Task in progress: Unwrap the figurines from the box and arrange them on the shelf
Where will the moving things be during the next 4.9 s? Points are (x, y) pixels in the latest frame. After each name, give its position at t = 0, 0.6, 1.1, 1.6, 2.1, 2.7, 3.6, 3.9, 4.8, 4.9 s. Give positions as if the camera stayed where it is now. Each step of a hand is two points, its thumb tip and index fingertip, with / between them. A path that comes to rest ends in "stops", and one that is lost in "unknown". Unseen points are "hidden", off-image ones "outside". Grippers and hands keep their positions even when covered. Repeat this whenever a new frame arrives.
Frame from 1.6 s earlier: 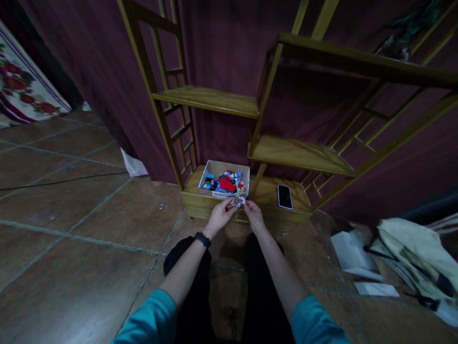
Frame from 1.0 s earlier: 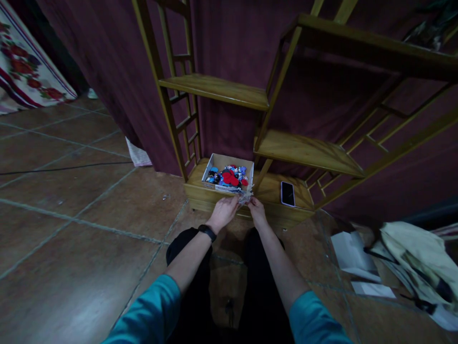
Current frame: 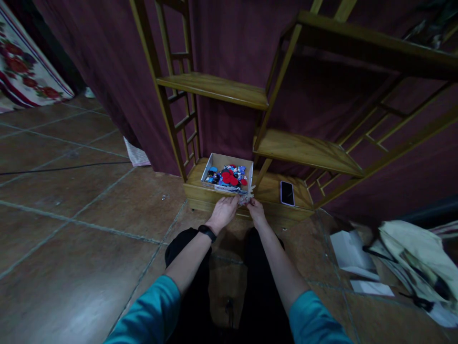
clear glass deer figurine: (245, 198) (242, 197) (238, 194) (236, 194) (239, 195) (241, 194) stops
right hand: (246, 203)/(244, 198) (244, 203)/(242, 200) (244, 201)/(244, 197) (238, 203)/(237, 202) (238, 204)/(236, 204) (240, 203)/(238, 202) stops

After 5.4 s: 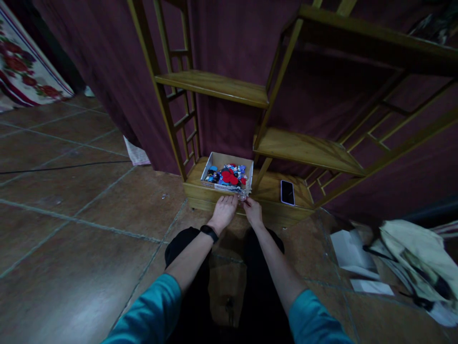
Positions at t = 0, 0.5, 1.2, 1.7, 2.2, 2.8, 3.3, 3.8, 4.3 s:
clear glass deer figurine: (243, 194) (243, 193) (243, 192) (274, 176) (376, 86) outside outside (359, 4) (357, 7)
left hand: (237, 204)/(238, 197) (237, 201)/(239, 197) (243, 197)/(241, 198) (285, 180)/(279, 183) (430, 77)/(388, 66) outside (381, 5)/outside (360, 18)/outside (373, 11)/outside
right hand: (243, 203)/(239, 200) (240, 203)/(237, 202) (263, 202)/(258, 198) (294, 190)/(287, 183) (456, 98)/(414, 99) outside outside/(397, 7) (387, 13)/(380, 22) (378, 25)/(374, 26)

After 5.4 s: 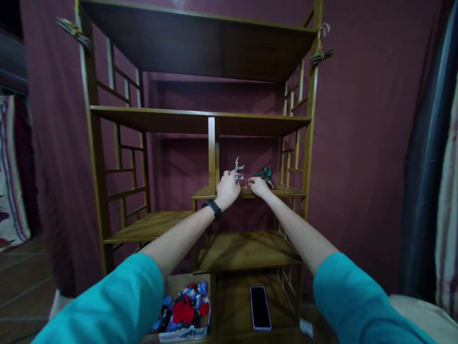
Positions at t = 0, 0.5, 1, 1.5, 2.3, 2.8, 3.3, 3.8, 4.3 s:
left hand: (238, 184)/(237, 175) (216, 332)/(226, 329) outside (170, 319)/(173, 316) (180, 315)/(181, 299) (174, 311)/(177, 298) (171, 318)/(175, 304) (174, 319)/(182, 305) (172, 315)/(179, 305)
right hand: (250, 185)/(246, 183) (251, 272)/(244, 269) outside (192, 322)/(189, 323) (197, 313)/(196, 305) (192, 317)/(188, 308) (188, 321)/(186, 310) (188, 323)/(185, 314) (193, 318)/(191, 309)

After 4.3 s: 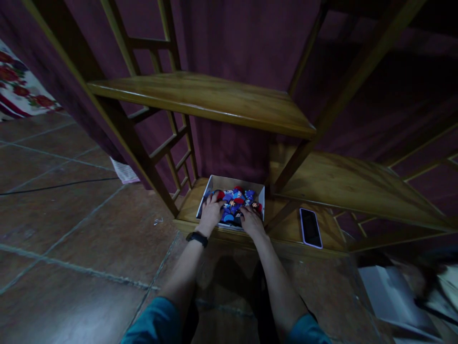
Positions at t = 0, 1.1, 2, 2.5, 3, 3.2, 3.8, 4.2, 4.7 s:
small blue and white figurine: hidden (216, 197) (227, 202) (229, 203) (235, 201) stops
left hand: (222, 209)/(227, 203) (219, 199)/(214, 197) (229, 202)/(225, 200) (233, 207)/(233, 201) (231, 205)/(230, 200) (231, 204)/(229, 200) (231, 204)/(229, 202) (232, 207)/(229, 204) (230, 207)/(227, 205)
right hand: (243, 217)/(240, 209) (230, 219)/(229, 214) (233, 203)/(233, 201) (231, 205)/(230, 197) (239, 200)/(238, 199) (239, 200)/(238, 199) (239, 200)/(238, 199) (238, 201)/(239, 197) (236, 202)/(237, 199)

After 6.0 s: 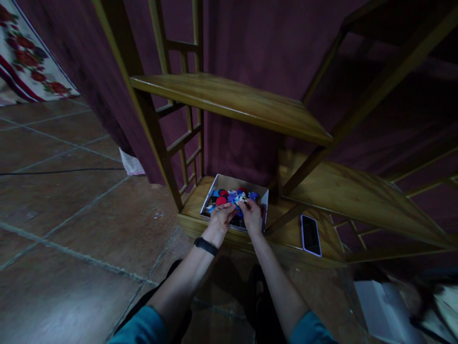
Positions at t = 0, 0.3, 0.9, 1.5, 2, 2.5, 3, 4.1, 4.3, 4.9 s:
small blue and white figurine: (240, 201) (237, 201) (238, 202) (239, 207) hidden hidden hidden (239, 217) (240, 216) (241, 213)
left hand: (237, 205)/(231, 204) (236, 204)/(231, 200) (236, 205)/(232, 200) (234, 210)/(238, 202) (236, 216)/(241, 210) (240, 223)/(245, 217) (234, 223)/(241, 216) (242, 220)/(238, 217) (240, 218)/(236, 215) (241, 212)/(239, 212)
right hand: (241, 202)/(241, 201) (240, 203)/(240, 198) (241, 203)/(239, 201) (239, 209)/(239, 203) (239, 215)/(242, 208) (242, 222)/(245, 216) (239, 222)/(241, 215) (242, 219)/(241, 215) (243, 217)/(243, 211) (244, 215)/(243, 210)

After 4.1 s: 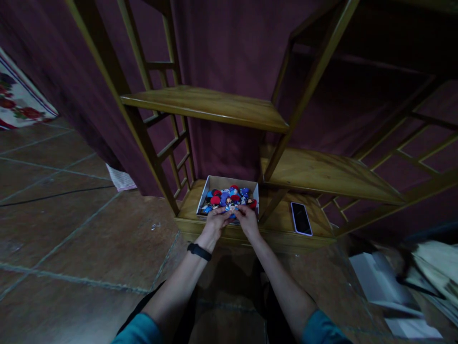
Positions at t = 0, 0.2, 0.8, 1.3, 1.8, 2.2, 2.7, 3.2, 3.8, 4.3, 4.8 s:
small blue and white figurine: (232, 209) (232, 208) (234, 205) (231, 206) (229, 206) (229, 206) (230, 207) (232, 210) (244, 226) (282, 230) (334, 207)
left hand: (235, 212)/(231, 210) (233, 210)/(229, 208) (233, 205)/(231, 205) (231, 207)/(229, 205) (232, 208)/(230, 205) (229, 209)/(227, 205) (230, 211)/(227, 206) (230, 215)/(228, 209) (247, 237)/(246, 224) (288, 246)/(279, 226) (346, 229)/(331, 205)
right hand: (234, 211)/(234, 208) (235, 209)/(235, 204) (237, 207)/(235, 203) (234, 205)/(232, 202) (232, 206)/(231, 204) (234, 208)/(232, 204) (232, 209)/(231, 204) (233, 212)/(231, 208) (247, 229)/(244, 222) (288, 236)/(281, 225) (348, 217)/(336, 201)

